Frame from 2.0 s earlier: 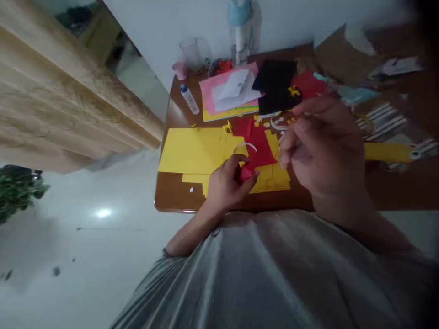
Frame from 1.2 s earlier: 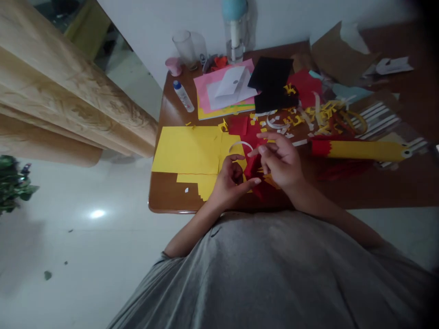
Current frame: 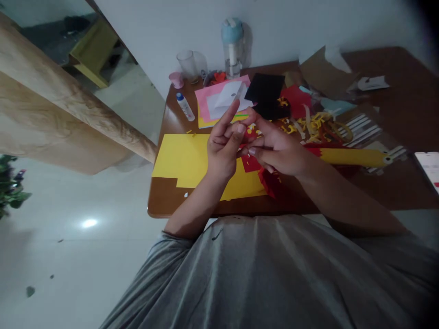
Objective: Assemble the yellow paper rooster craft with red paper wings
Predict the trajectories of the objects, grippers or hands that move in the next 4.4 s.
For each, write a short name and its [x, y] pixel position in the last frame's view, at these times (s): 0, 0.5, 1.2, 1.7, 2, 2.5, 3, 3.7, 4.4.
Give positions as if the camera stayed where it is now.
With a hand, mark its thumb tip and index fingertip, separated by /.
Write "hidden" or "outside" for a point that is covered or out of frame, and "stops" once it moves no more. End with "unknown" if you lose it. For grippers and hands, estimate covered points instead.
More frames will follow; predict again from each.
red pleated paper wing: [270, 183] [264, 184] [274, 185] [257, 171] [260, 167] [262, 166] [258, 166] [261, 180] [266, 181]
thin red thread: hidden hidden hidden hidden hidden hidden [257, 131] [258, 140] [260, 147]
left hand: [244, 127]/[235, 104] [243, 130]/[239, 116] [255, 110]/[243, 66] [254, 112]/[247, 70] [258, 136]/[262, 84] [269, 144]/[250, 130] [263, 138]/[258, 139] [263, 141]/[248, 145] [264, 148]/[247, 151]
right hand: [245, 154]/[238, 124] [247, 163]/[240, 121] [255, 146]/[245, 136] [256, 134]/[253, 134] [252, 136]/[261, 140] [256, 134]/[259, 134] [262, 132]/[261, 137] [267, 155]/[259, 156] [260, 154]/[262, 151]

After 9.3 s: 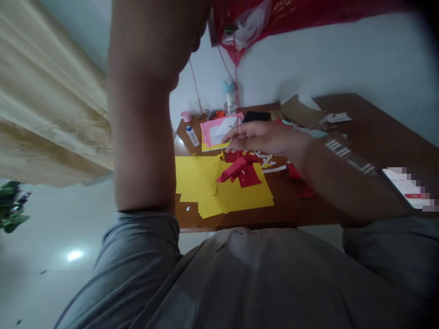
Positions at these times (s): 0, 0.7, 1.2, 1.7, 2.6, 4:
yellow paper tube rooster body: hidden [330, 166] [330, 166] [330, 166] [330, 166] [317, 143]
red pleated paper wing: [237, 168] [273, 204] [260, 189] [259, 190] [261, 184] [264, 189]
thin red thread: [230, 78] [186, 94] hidden hidden [290, 136] [286, 120]
right hand: [225, 143]/[225, 142] [261, 168]/[267, 176] [263, 146]/[269, 155] [281, 133]/[283, 145] [321, 106]/[311, 125] [287, 162]/[290, 149]

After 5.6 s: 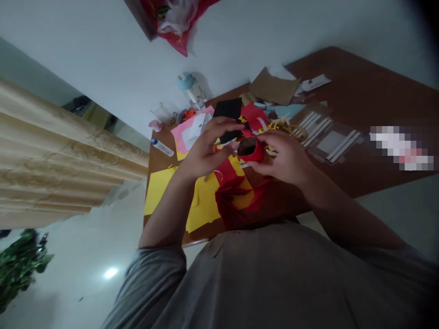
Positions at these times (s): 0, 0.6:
left hand: [237, 148]/[239, 132] [243, 175]/[241, 169]

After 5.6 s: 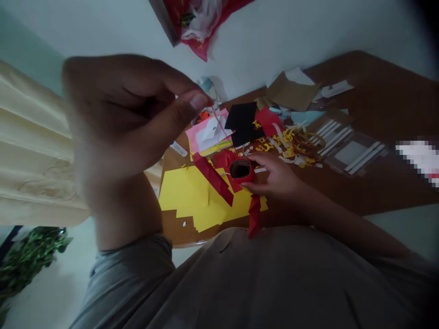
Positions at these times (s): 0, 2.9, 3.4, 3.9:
yellow paper tube rooster body: [242, 174] [226, 158] [226, 164] [231, 168]
thin red thread: [219, 123] hidden hidden [280, 164]
left hand: [189, 147]/[187, 119] [183, 153]/[181, 163] unknown
right hand: [242, 185]/[241, 163] [267, 177]/[267, 173] [265, 185]/[264, 184] [297, 156]/[293, 160]

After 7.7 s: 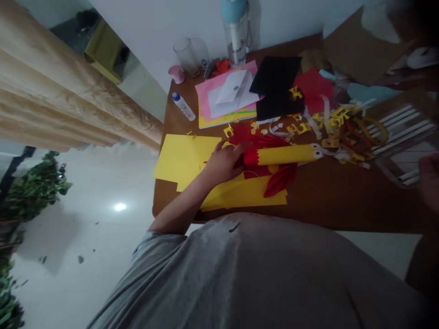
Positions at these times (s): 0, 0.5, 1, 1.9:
yellow paper tube rooster body: [281, 155] [278, 158] [243, 155] [269, 157]
red pleated paper wing: hidden hidden [258, 178] [235, 168]
red pleated paper wing: hidden hidden [259, 133] [239, 146]
thin red thread: hidden hidden [370, 160] [364, 153]
left hand: [241, 168]/[248, 147] [247, 169]/[247, 152] [219, 162]/[220, 145] [364, 153]/[339, 167]

